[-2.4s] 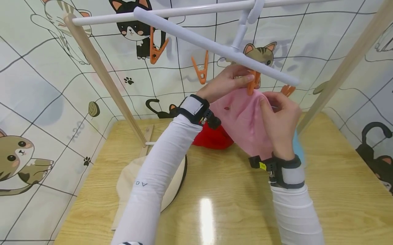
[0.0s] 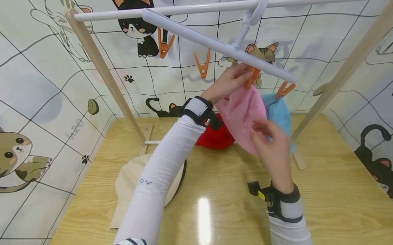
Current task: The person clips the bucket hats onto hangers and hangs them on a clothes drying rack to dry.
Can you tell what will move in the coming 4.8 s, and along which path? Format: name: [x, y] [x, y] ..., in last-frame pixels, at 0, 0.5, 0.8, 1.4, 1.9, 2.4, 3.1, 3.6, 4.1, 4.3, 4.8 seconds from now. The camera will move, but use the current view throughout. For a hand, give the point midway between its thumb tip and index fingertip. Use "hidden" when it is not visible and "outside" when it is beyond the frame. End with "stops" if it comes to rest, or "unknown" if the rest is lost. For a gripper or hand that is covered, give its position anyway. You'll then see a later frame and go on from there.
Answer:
red bucket hat: [216, 137] [216, 137] [216, 137] [216, 137] [216, 137] [216, 137] [216, 137] [216, 137] [216, 137] [215, 127] [214, 126]
left hand: [258, 70] [252, 79] [242, 85] [229, 91] [222, 94] [220, 111] [214, 133] [214, 141] [213, 145] [213, 146] [214, 142]
right hand: [256, 126] [250, 133] [250, 135] [246, 138] [245, 140] [239, 145] [236, 150] stops

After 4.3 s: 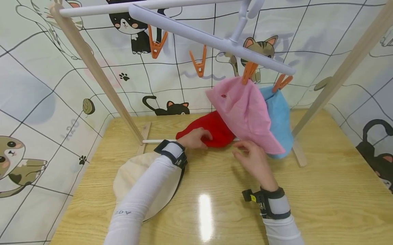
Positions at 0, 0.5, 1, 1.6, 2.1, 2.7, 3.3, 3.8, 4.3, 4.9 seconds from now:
red bucket hat: [211, 129] [210, 128] [209, 128] [206, 128] [198, 129] [193, 129] [187, 128] [185, 127] [184, 126] [180, 125]
left hand: [212, 145] [213, 140] [208, 129] [201, 126] [193, 125] [188, 122] [181, 118] [180, 114] [180, 111] [177, 105]

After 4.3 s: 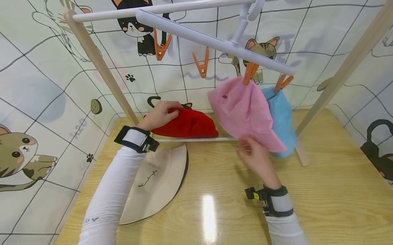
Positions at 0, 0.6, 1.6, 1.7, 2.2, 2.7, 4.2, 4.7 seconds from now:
left hand: [184, 111] [181, 105] [183, 101] [183, 101] [188, 98] [189, 97] [191, 102] [192, 99]
right hand: [241, 145] [239, 145] [232, 121] [231, 119] [220, 94] [214, 77] [202, 59] [203, 61]

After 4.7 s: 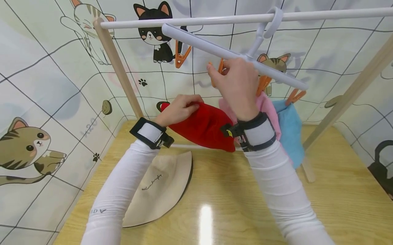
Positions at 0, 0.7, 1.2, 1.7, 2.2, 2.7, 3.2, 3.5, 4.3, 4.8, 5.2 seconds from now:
red bucket hat: [203, 127] [209, 123] [212, 119] [213, 117] [215, 114] [214, 113] [213, 114] [214, 115] [215, 118] [215, 117] [219, 122]
left hand: [204, 106] [205, 99] [203, 93] [206, 89] [207, 85] [205, 85] [205, 86] [205, 88] [202, 92] [185, 99] [178, 108]
right hand: [219, 71] [225, 73] [224, 73] [223, 70] [222, 72] [219, 74] [219, 81] [219, 81] [220, 80] [228, 87] [234, 99]

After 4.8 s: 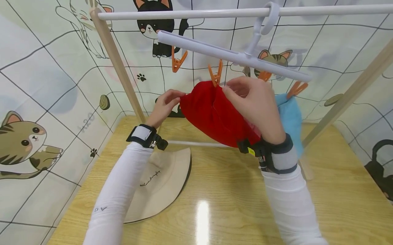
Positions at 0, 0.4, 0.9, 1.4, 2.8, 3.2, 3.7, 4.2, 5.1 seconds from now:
left hand: [184, 96] [178, 104] [182, 112] [184, 123] [165, 144] [155, 148] [148, 151] [142, 156] [137, 163]
right hand: [229, 84] [235, 96] [236, 118] [235, 131] [246, 149] [252, 152] [253, 154] [252, 155] [247, 166]

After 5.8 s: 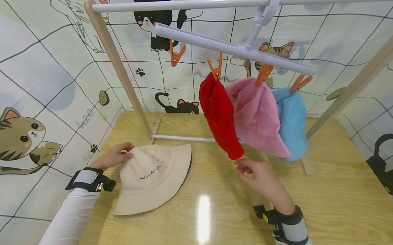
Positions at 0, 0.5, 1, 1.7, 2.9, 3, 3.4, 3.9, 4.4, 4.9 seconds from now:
beige bucket hat: [154, 176] [156, 171] [155, 165] [155, 160] [159, 146] [158, 143] [161, 141] [162, 139] [163, 135] [165, 134]
left hand: [137, 154] [141, 145] [142, 138] [142, 134] [147, 122] [147, 121] [149, 118] [151, 116] [155, 112] [159, 111]
right hand: [239, 170] [236, 172] [236, 172] [235, 173] [210, 168] [208, 167] [207, 155] [206, 139] [203, 125] [199, 102]

